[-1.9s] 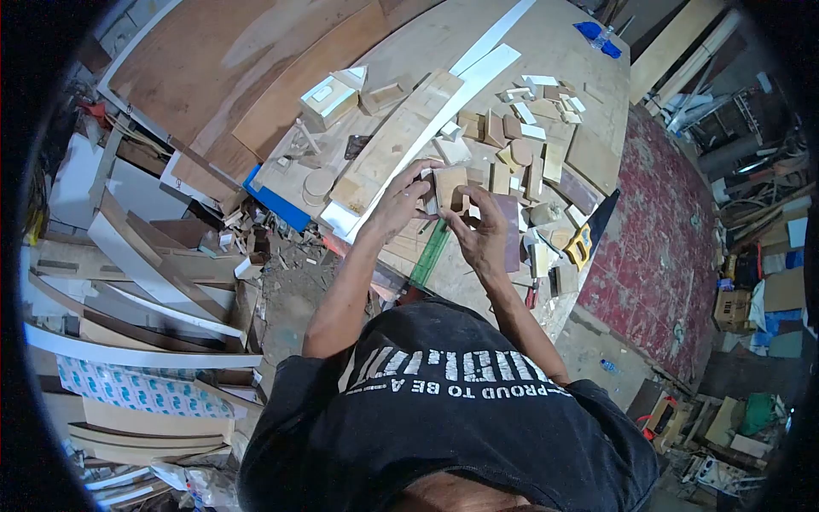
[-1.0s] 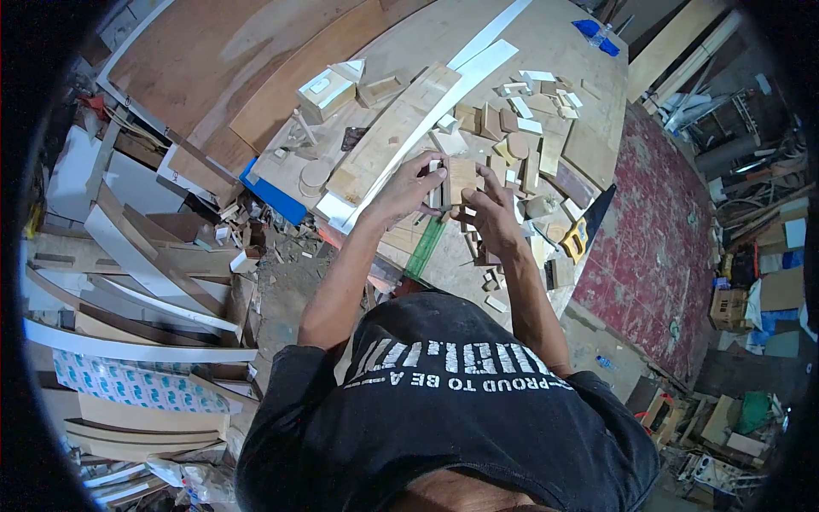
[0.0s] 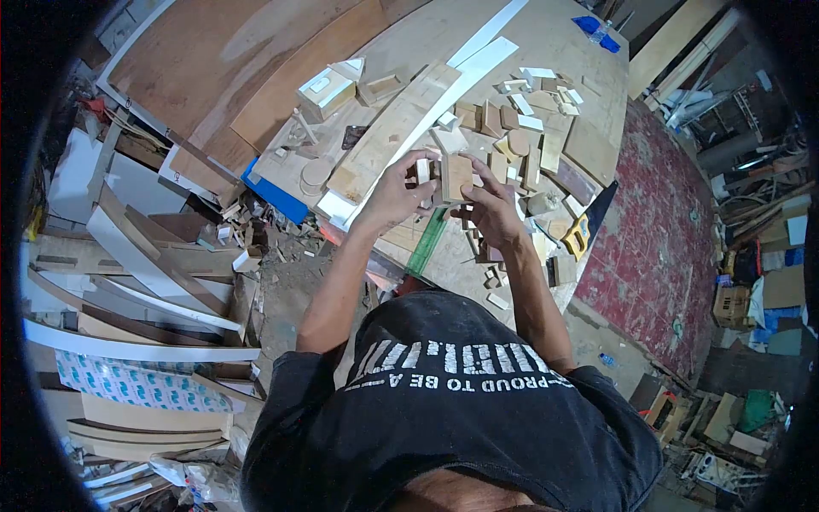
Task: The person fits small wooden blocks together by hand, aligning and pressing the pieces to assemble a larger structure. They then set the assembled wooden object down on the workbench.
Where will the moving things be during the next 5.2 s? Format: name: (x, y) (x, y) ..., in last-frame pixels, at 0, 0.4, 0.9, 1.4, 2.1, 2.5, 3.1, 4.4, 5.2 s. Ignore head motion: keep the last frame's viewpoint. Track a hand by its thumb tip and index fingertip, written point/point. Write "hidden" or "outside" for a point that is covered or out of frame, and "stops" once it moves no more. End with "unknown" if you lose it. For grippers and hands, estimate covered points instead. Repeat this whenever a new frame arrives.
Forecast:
small wooden block assembly: (429, 180) (440, 185) (449, 191) (454, 192) (431, 192) (448, 199) (449, 195) (457, 180) (485, 170)
square plywood block: (457, 178) (462, 181) (469, 183) (475, 183) (468, 189) (469, 192) (468, 190) (478, 175) (514, 169)
left hand: (437, 185)/(438, 159) (452, 210)/(444, 160) (457, 221)/(445, 163) (462, 223)/(456, 162) (438, 219)/(425, 159) (453, 228)/(446, 171) (463, 226)/(447, 166) (470, 212)/(461, 151) (498, 205)/(499, 139)
right hand: (465, 188)/(465, 159) (474, 192)/(464, 162) (485, 193)/(468, 159) (492, 195)/(468, 159) (496, 196)/(468, 157) (486, 199)/(462, 161) (486, 199)/(463, 160) (493, 180)/(479, 156) (525, 183)/(523, 149)

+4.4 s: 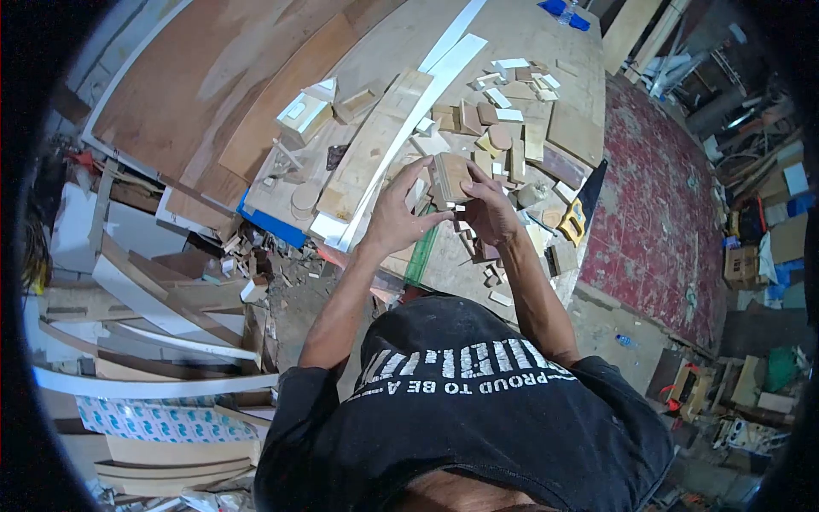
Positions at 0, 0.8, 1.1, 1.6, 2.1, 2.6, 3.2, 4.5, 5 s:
small wooden block assembly: (431, 187) (455, 172) (464, 165) (469, 150) (493, 152) (490, 158) (442, 168) (454, 192) (437, 227)
square plywood block: (452, 178) (484, 167) (493, 163) (503, 148) (525, 156) (522, 157) (490, 159) (487, 195) (463, 224)
left hand: (449, 216)/(431, 157) (475, 205)/(465, 139) (483, 202)/(472, 131) (487, 189)/(472, 119) (501, 186)/(496, 118) (498, 196)/(486, 120) (459, 200)/(426, 136) (479, 232)/(447, 155) (447, 255)/(422, 203)
right hand: (465, 181)/(452, 159) (495, 179)/(491, 145) (500, 177)/(500, 143) (515, 160)/(510, 123) (548, 162)/(527, 128) (546, 164)/(521, 123) (495, 172)/(507, 133) (509, 199)/(483, 172) (471, 227)/(452, 210)

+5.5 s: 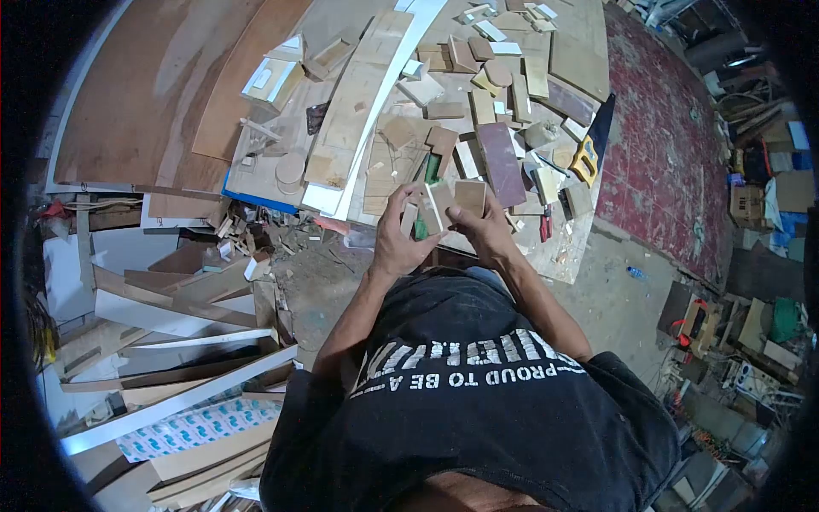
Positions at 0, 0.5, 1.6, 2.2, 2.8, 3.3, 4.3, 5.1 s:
small wooden block assembly: (427, 211) (431, 194) (395, 191) (445, 184) (455, 187) (449, 197) (415, 191) (411, 195)
left hand: (442, 234)/(413, 185) (448, 228)/(417, 163) (416, 220)/(386, 153) (448, 215)/(444, 150) (449, 210)/(455, 151) (438, 219)/(448, 163) (405, 195)/(410, 174) (405, 187)/(411, 169)
right hand: (455, 207)/(458, 189) (455, 202)/(456, 177) (460, 209)/(476, 194) (469, 177)/(442, 170) (457, 194)/(450, 174) (458, 202)/(446, 181) (411, 206)/(428, 169) (406, 228)/(412, 162)

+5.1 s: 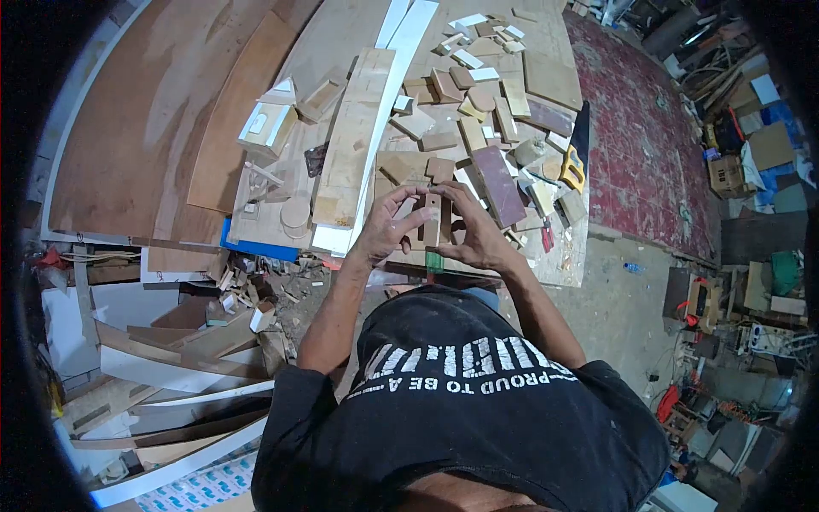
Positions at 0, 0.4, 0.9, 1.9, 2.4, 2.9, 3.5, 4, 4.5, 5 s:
small wooden block assembly: (435, 220) (433, 213) (430, 210) (431, 195) (470, 181) (495, 175) (489, 175) (492, 179) (497, 184) (466, 192)
square plywood block: hidden hidden hidden (469, 187) (498, 172) (514, 166) (509, 166) (510, 171) (519, 180) (505, 186)
left hand: (430, 213)/(430, 196) (426, 206)/(430, 187) (421, 204)/(424, 183) (417, 194)/(415, 170) (468, 177)/(462, 153) (497, 167)/(483, 148) (489, 168)/(473, 149) (491, 172)/(481, 149) (492, 180)/(490, 152) (458, 183)/(465, 157)
right hand: (434, 252)/(434, 189) (436, 244)/(434, 180) (434, 242)/(431, 178) (465, 202)/(480, 173) (502, 210)/(509, 169) (511, 200)/(522, 160) (507, 200)/(517, 160) (508, 201)/(519, 162) (516, 208)/(527, 145) (508, 225)/(502, 148)

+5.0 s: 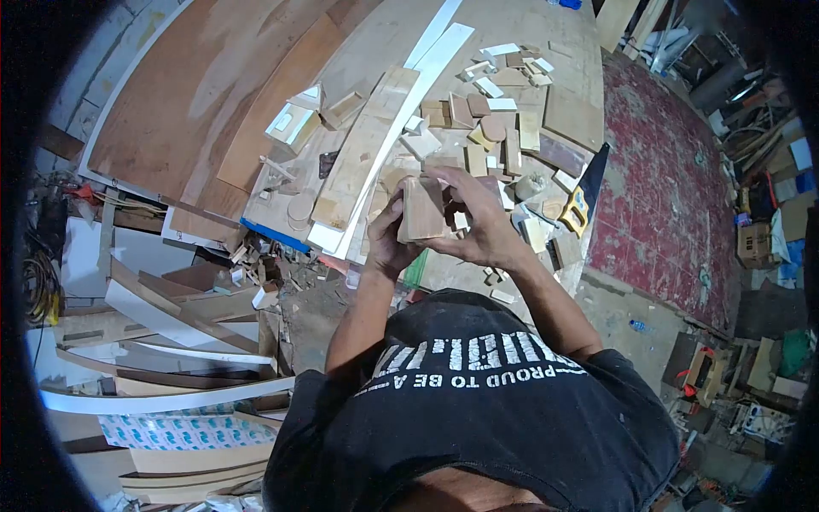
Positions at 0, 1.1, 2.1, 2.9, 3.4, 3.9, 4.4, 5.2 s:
small wooden block assembly: (409, 212) (406, 219) (352, 245) (333, 239) (356, 222) (396, 219) (409, 220) (429, 255)
square plywood block: (426, 209) (417, 201) (472, 210) hidden hidden hidden (417, 250) (441, 240)
left hand: (399, 203)/(418, 180) (388, 205)/(405, 189) (333, 246)/(338, 231) (323, 236)/(320, 222) (358, 220)/(360, 203) (402, 214)/(403, 195) (406, 220)/(415, 202) (430, 257)/(419, 229)
right hand: (427, 246)/(427, 173) (430, 231)/(415, 173) (493, 206)/(463, 210) (369, 245)/(369, 215) (361, 246)/(362, 195) (395, 249)/(405, 190) (463, 236)/(477, 187) (438, 289)/(438, 264)

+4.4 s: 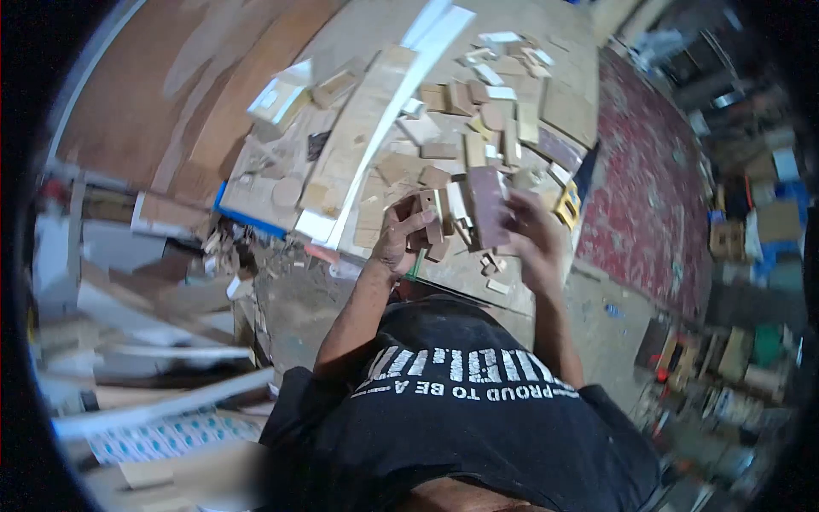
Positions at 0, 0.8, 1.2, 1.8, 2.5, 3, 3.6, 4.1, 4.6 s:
small wooden block assembly: (430, 216) (458, 256) (490, 255) (458, 238) (436, 236) (469, 252) (480, 266) (452, 284) (408, 248)
square plywood block: (439, 248) (459, 237) (481, 236) (482, 238) (464, 263) (456, 258) (447, 253) stops
left hand: (430, 217)/(434, 196) (462, 259)/(446, 227) (498, 265)/(479, 233) (447, 246)/(446, 208) (430, 230)/(431, 215) (459, 247)/(469, 230) (471, 265)/(470, 247) (447, 282)/(438, 268) (407, 245)/(401, 234)
right hand: (504, 241)/(516, 191) (464, 290)/(460, 263) (470, 280)/(468, 256) (502, 257)/(497, 233) (464, 264)/(475, 256) (470, 282)/(489, 254) (529, 296)/(541, 274) (466, 307)/(469, 285) (442, 281)/(444, 261)

